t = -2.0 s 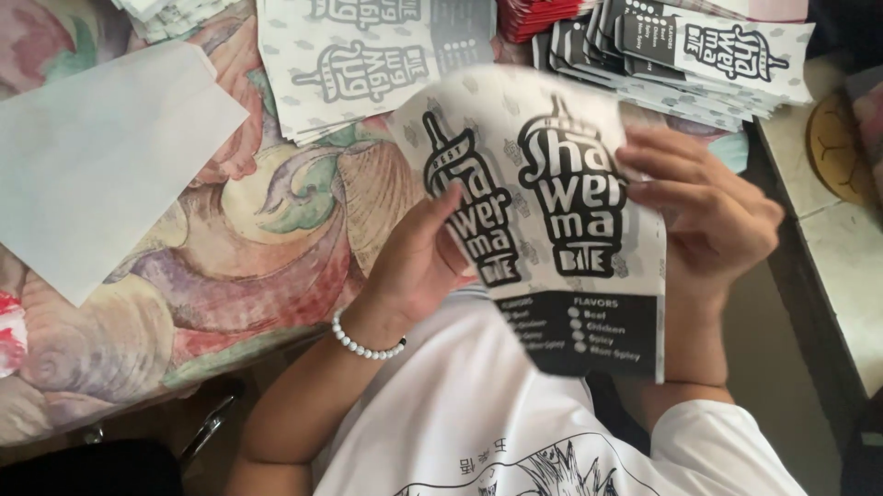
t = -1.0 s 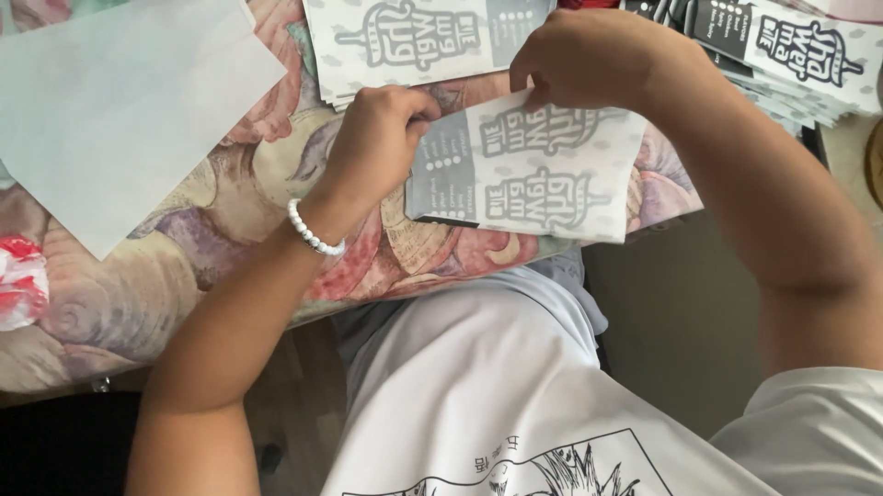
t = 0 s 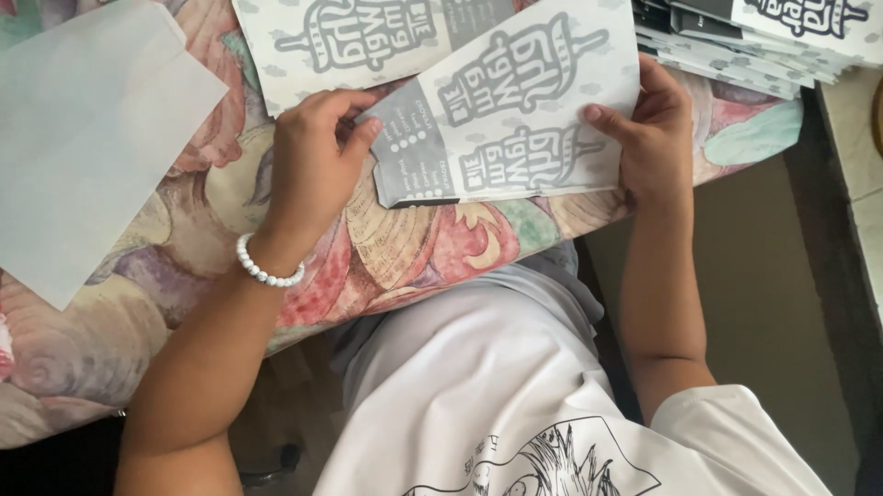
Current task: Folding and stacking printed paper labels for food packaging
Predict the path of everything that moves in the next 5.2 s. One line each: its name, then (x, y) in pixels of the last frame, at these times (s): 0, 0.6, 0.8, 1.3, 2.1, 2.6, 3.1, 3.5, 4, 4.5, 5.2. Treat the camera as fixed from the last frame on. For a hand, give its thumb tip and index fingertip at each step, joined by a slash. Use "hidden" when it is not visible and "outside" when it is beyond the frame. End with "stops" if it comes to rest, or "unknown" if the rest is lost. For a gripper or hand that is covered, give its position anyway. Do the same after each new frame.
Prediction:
black-and-white printed shawarma wrapper: (521, 117) (515, 115) (512, 115) (501, 136) (519, 164) (512, 162) (511, 159) stops
left hand: (376, 122)/(374, 100) (371, 124)/(372, 110) (371, 125)/(374, 114) (372, 135)/(375, 125) (391, 209)/(400, 204) (400, 211)/(412, 201) (404, 212)/(419, 210) (404, 213)/(420, 210) (406, 215)/(426, 211) (406, 211)/(424, 205) (398, 214)/(421, 205)
right hand: (583, 112)/(602, 59) (580, 110)/(602, 50) (588, 97)/(635, 39) (425, 251)/(425, 210) (456, 232)/(449, 220) (449, 214)/(451, 205) (453, 213)/(448, 210) (488, 211)/(489, 207) (481, 216)/(472, 200) (503, 207)/(501, 204) (578, 190)/(566, 185)

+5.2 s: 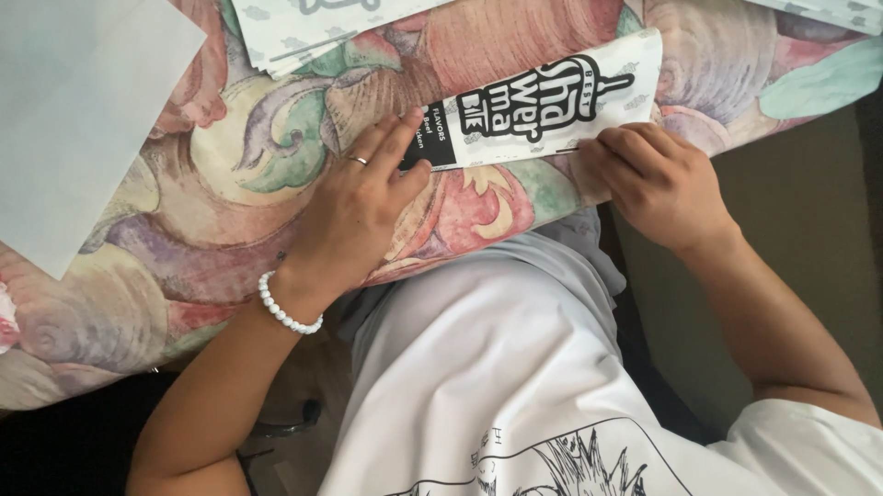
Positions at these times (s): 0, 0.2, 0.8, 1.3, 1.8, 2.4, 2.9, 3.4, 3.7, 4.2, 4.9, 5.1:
left hand: (396, 179)/(422, 168) (403, 177)/(418, 171) (414, 177)/(441, 162) (410, 180)/(448, 160) (414, 181)/(456, 174) (437, 181)/(463, 169) (444, 183)/(461, 175) (447, 178)/(474, 162) (427, 181)/(472, 164) (432, 178)/(453, 171) (433, 172)/(445, 169) (430, 171)/(452, 169)
right hand: (602, 149)/(587, 143) (603, 150)/(589, 145) (540, 166)/(524, 156) (559, 156)/(549, 149) (564, 156)/(558, 148) (550, 136)/(526, 117) (483, 114)/(460, 95) (635, 72)/(642, 57) (570, 153)/(559, 146) (604, 157)/(596, 148) (532, 161)/(522, 158) (552, 156)/(544, 154)

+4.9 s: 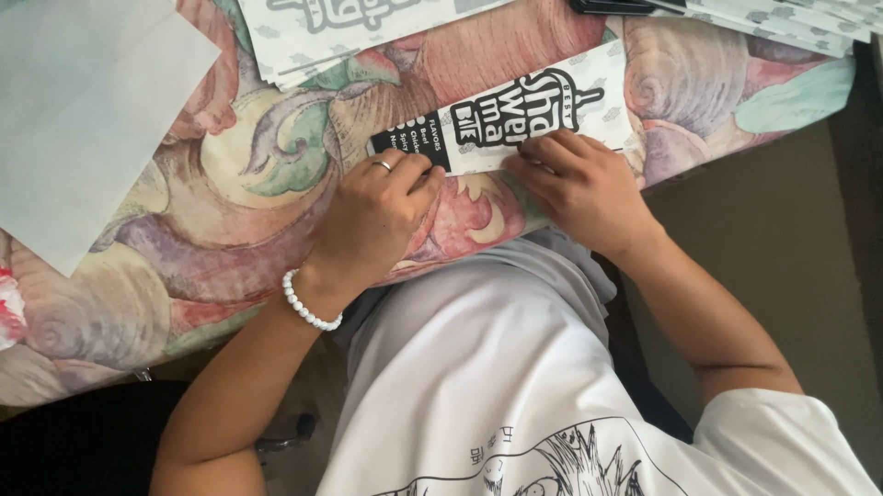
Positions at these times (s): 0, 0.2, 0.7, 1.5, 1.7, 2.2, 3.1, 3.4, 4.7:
left hand: (431, 178)/(442, 175) (428, 176)/(449, 175) (436, 172)/(438, 176) (441, 185)/(481, 168) (443, 183)/(482, 170) (436, 187)/(488, 159) (409, 178)/(419, 186) (410, 182)/(420, 181) (435, 144)/(430, 130)
right hand: (523, 168)/(514, 166) (543, 164)/(535, 163) (562, 172)/(561, 167) (589, 163)/(576, 153) (518, 134)/(486, 105) (650, 64)/(637, 39) (530, 165)/(519, 158) (508, 144)/(493, 115) (588, 163)/(589, 161)

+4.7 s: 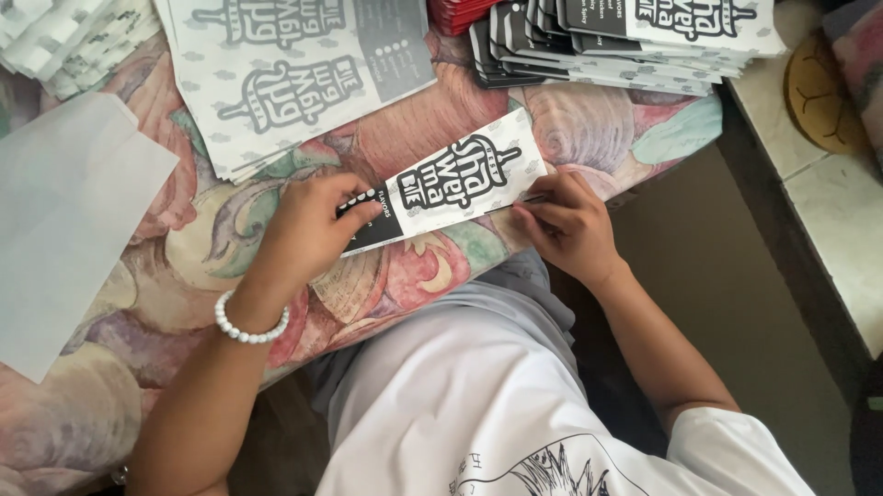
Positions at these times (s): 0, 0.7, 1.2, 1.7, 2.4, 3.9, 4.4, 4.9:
black-and-white printed shawarma wrapper: (441, 186) (532, 104) (690, 11) outside stops
black-and-white printed shawarma wrapper: (292, 62) (292, 62) (292, 62) (292, 62) (302, 70) (301, 88) (362, 138) (414, 109)
left hand: (378, 209)/(373, 198) (432, 99)/(409, 126) (280, 78)/(271, 57) (267, 140)/(239, 127) (233, 137)/(196, 131) (42, 115)/(139, 99) (284, 164)/(278, 158) (307, 143)/(301, 125)
right hand: (514, 207)/(516, 205) (648, 61)/(690, 13) (827, 11)/outside (300, 147)/(280, 110) (279, 95)/(286, 91) (321, 136)/(303, 96) (474, 152)/(541, 92) (530, 126)/(575, 70)

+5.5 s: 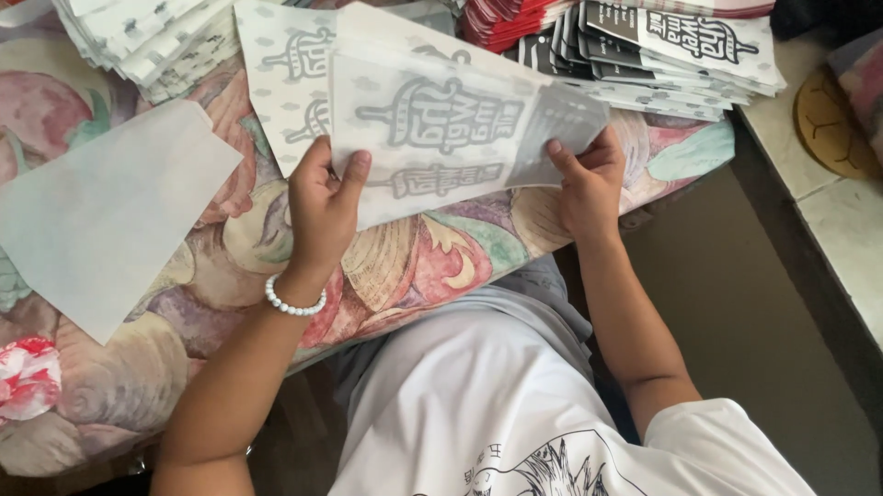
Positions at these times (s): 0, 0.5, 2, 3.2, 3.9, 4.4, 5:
black-and-white printed shawarma wrapper: (455, 124) (454, 135) (459, 130) (454, 133) (448, 135) (448, 142) (465, 232)
left hand: (356, 155)/(357, 158) (355, 152)/(357, 167) (367, 159)/(364, 148) (363, 154)/(363, 162) (364, 163)/(360, 151) (372, 179)/(369, 185) (387, 182)/(393, 164)
right hand: (548, 141)/(573, 125) (547, 148)/(568, 135) (554, 153)/(589, 102) (537, 166)/(552, 144) (521, 105)/(536, 76) (496, 89)/(493, 92) (445, 165)/(436, 168)

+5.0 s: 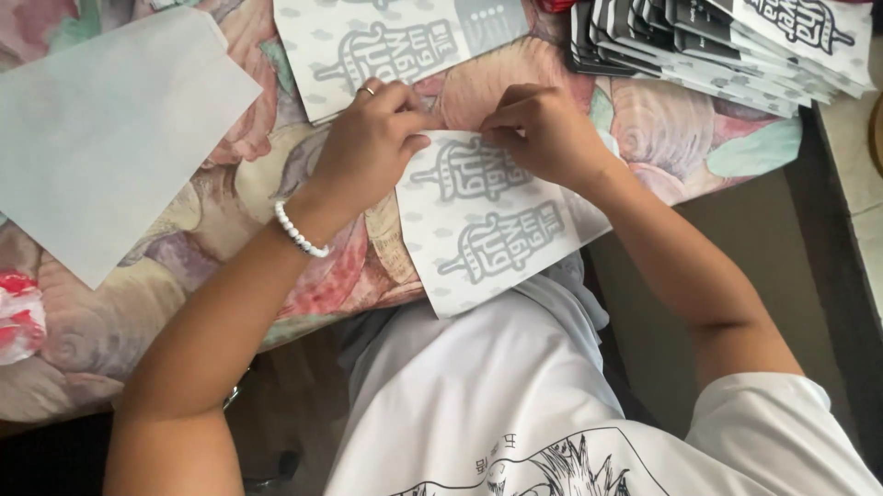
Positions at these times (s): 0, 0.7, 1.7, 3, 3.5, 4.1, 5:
left hand: (423, 141)/(433, 120) (395, 129)/(417, 134) (397, 141)/(393, 149) (431, 175)/(462, 135) (427, 161)/(473, 140) (485, 173)/(498, 138) (498, 171)/(531, 139)
right hand: (491, 129)/(480, 131) (520, 140)/(478, 133) (504, 147)/(442, 140) (586, 144)/(543, 131) (576, 146)/(515, 134) (568, 146)/(514, 141) (576, 153)/(580, 156)

